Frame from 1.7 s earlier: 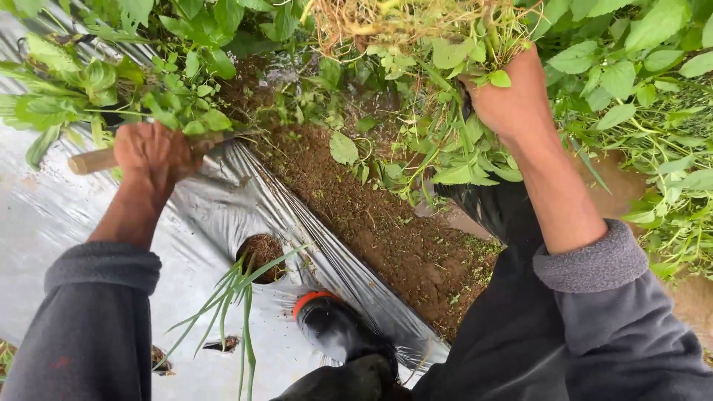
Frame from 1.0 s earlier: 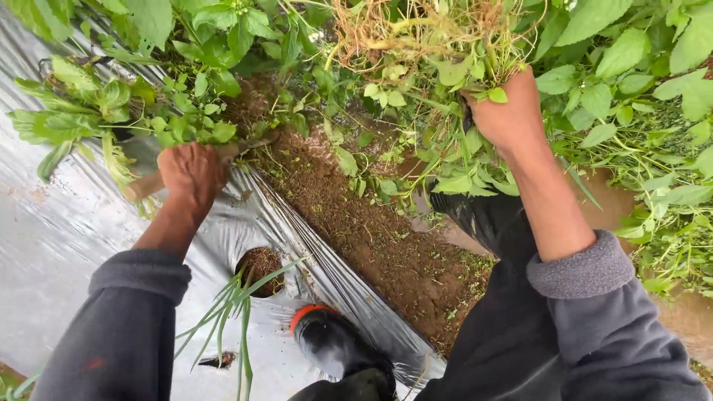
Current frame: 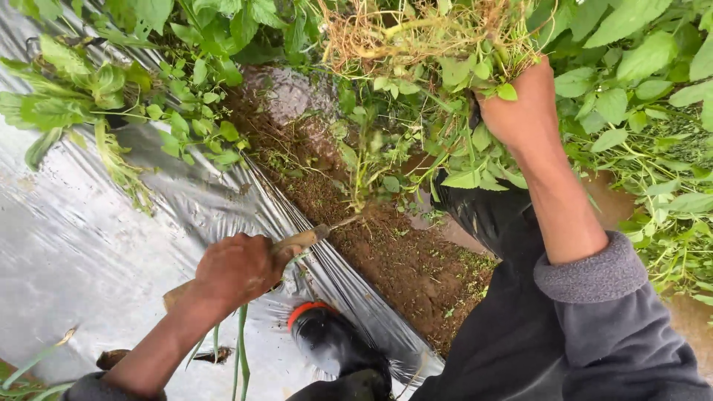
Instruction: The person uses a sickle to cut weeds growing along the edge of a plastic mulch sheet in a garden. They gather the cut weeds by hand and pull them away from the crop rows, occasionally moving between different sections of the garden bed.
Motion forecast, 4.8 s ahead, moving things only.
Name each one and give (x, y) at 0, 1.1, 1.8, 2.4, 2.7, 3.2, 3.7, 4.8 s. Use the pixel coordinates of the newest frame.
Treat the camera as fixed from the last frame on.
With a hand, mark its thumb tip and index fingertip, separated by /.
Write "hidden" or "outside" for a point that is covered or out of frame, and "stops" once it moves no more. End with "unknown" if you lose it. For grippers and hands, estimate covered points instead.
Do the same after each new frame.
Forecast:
wooden-handled sickle: (306, 238) (289, 200) (316, 193) (290, 172) (350, 238) (326, 205) (343, 216) (330, 214)
bundle of weeds with tan roots: (451, 72) (465, 60) (478, 68) (466, 69) (459, 73) (438, 67) outside hidden
left hand: (285, 253)/(260, 271) (298, 219)/(304, 244) (326, 220)/(341, 233) (307, 196)/(323, 210) (357, 261)/(371, 276) (339, 227)/(355, 238) (349, 226)/(361, 225) (357, 265)/(355, 253)
right hand: (492, 106)/(510, 84) (476, 86)/(523, 61) (498, 86)/(498, 90) (487, 101)/(510, 90) (481, 100)/(510, 85) (463, 100)/(473, 80) outside (315, 252)/(334, 216)

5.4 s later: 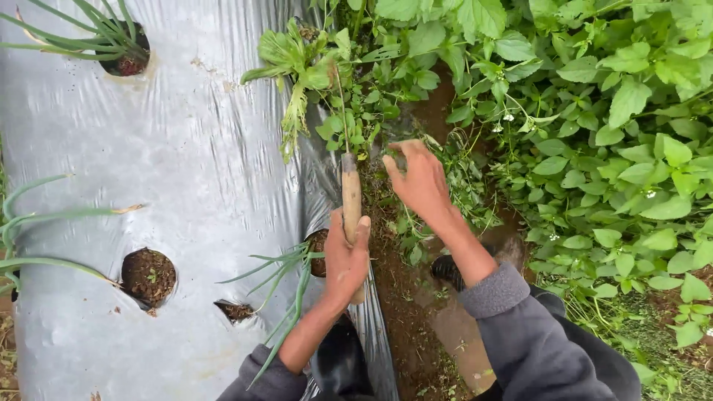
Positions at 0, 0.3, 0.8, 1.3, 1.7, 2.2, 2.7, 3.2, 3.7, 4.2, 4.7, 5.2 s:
wooden-handled sickle: (350, 176) (363, 186) (382, 131) (353, 197) (371, 196) (421, 48) (401, 115) (376, 128) (418, 59) (376, 75) (361, 93) (331, 100)
bunch of leafy green weed stems: hidden hidden (422, 162) (403, 177) (447, 226) (444, 217) (510, 190) (399, 138) (443, 131) (426, 143) (403, 145) (423, 201)
left hand: (363, 219)/(358, 216) (370, 226)/(367, 222) (386, 157)/(377, 168) (358, 231)/(349, 244) (383, 236)/(368, 247) (418, 102)/(406, 106) (390, 158)/(383, 147) (371, 167)/(361, 163) (412, 85)/(402, 95) (372, 91)/(352, 94) (355, 127)/(332, 134) (341, 144)/(330, 161)
right hand: (388, 158)/(392, 148) (413, 66)/(413, 20) (430, 177)/(439, 175) (421, 193)/(427, 197) (448, 241)/(462, 241) (448, 242)/(454, 240) (490, 202)/(482, 203) (392, 146)/(397, 152) (438, 141)/(442, 146) (427, 160)/(435, 160) (419, 176)/(422, 179) (425, 224)/(437, 219)

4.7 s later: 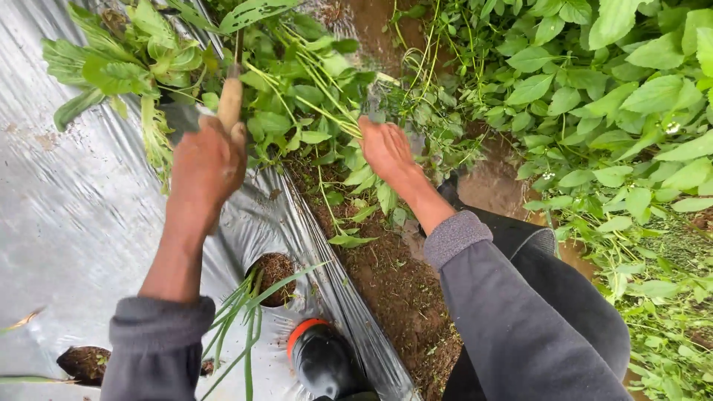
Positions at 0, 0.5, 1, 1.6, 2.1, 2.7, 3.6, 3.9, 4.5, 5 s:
wooden-handled sickle: (233, 85) (168, 137) (244, 71) (255, 93) (254, 118) (260, 242) (225, 211) (195, 219) (191, 243) (244, 203)
bunch of leafy green weed stems: (334, 114) (382, 170) (340, 103) (327, 43) (333, 102) (363, 177) (443, 150) (387, 177) (269, 113) (320, 115)
left hand: (243, 135)/(221, 153) (210, 192)/(213, 211) (268, 147)/(263, 141) (277, 161)/(263, 150) (264, 163)/(252, 152) (259, 301)/(246, 304) (240, 269)/(236, 278) (224, 273)/(219, 292) (217, 297)/(214, 311) (250, 249)/(253, 249)
right hand: (365, 146)/(371, 147) (391, 198)/(404, 185) (357, 90)/(349, 93) (360, 32)/outside (370, 114)/(368, 115) (408, 180)/(400, 182) (453, 189)/(471, 177) (376, 216)/(402, 206) (235, 146)/(293, 125) (298, 137)/(312, 139)

